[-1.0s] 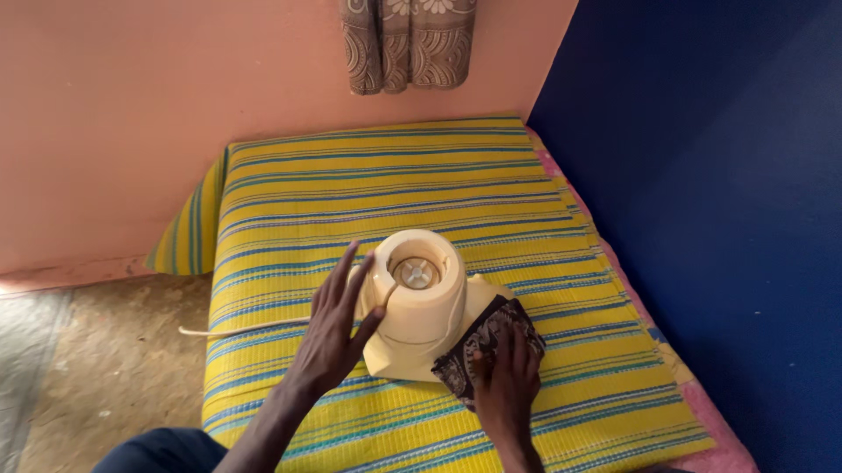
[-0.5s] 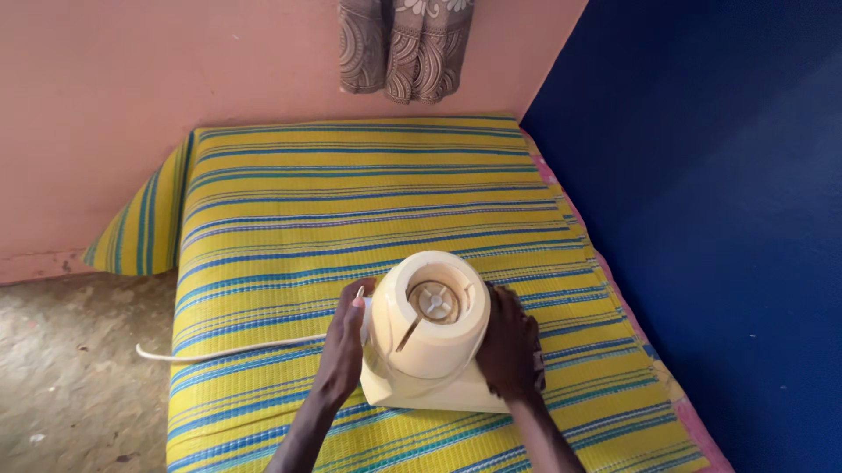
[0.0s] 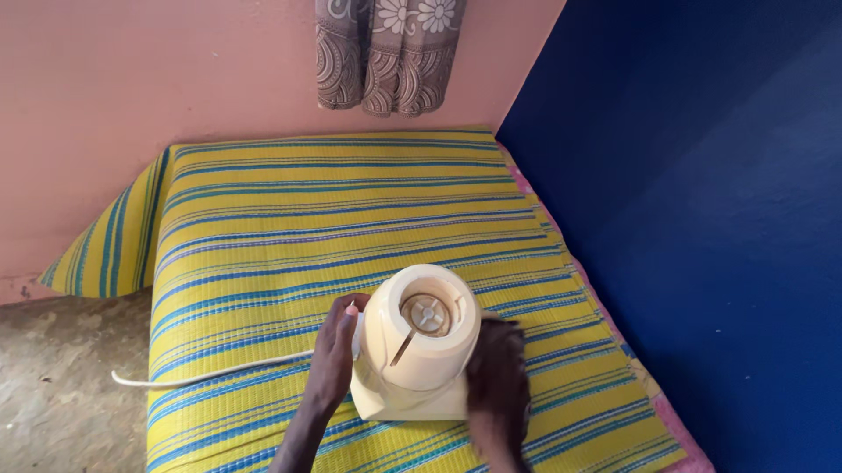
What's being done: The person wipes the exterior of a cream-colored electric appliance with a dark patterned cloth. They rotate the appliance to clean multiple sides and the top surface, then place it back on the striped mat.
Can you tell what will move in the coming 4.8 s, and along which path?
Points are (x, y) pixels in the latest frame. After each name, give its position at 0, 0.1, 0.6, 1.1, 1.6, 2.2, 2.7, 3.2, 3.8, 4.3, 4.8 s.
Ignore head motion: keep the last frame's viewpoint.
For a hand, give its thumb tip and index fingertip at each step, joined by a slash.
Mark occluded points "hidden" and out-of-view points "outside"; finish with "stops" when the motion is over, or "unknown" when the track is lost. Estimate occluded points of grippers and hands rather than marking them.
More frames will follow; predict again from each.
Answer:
cream electric mixer base: (421, 352) (421, 355) (421, 350) (417, 347) (406, 344) (410, 345) (407, 345) (410, 347) (421, 353) (415, 411) (415, 417)
dark patterned cloth: (501, 352) (484, 373) (488, 336) (480, 357) (489, 354) (490, 345) (479, 372) (484, 346) (506, 372) (369, 393) (377, 355)
left hand: (350, 308)/(369, 303) (349, 310)/(366, 305) (341, 313)/(357, 295) (339, 311)/(353, 292) (330, 323)/(331, 300) (335, 325)/(345, 301) (327, 327)/(337, 305) (328, 339)/(332, 310) (382, 311)/(371, 281) outside/(334, 419) outside/(340, 436)
right hand: (477, 360)/(493, 336) (463, 397)/(475, 361) (494, 315)/(494, 308) (459, 378)/(475, 341) (488, 353)/(501, 330) (467, 338)/(482, 306) (460, 393)/(482, 360) (487, 342)/(500, 320) (524, 375)/(508, 361) (377, 379)/(355, 367) (374, 360)/(358, 334)

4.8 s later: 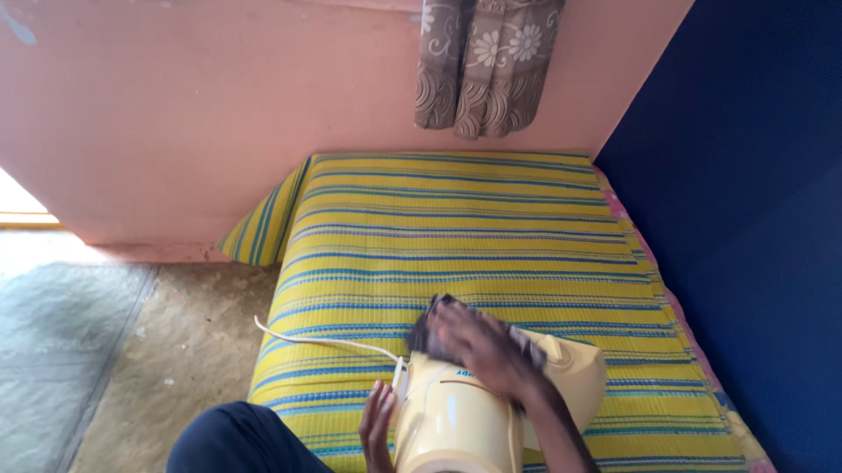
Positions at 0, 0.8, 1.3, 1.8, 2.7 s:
dark patterned cloth: (447, 336) (451, 341) (557, 394) (561, 366) (568, 388)
left hand: (427, 450)/(407, 401) (433, 456)/(407, 403) (423, 447)/(408, 401) (427, 454)/(406, 405) (440, 420)/(414, 374)
right hand: (444, 338)/(433, 317) (455, 338)/(445, 325) (529, 427)/(554, 392) (586, 351)/(583, 330) (588, 395)/(589, 378)

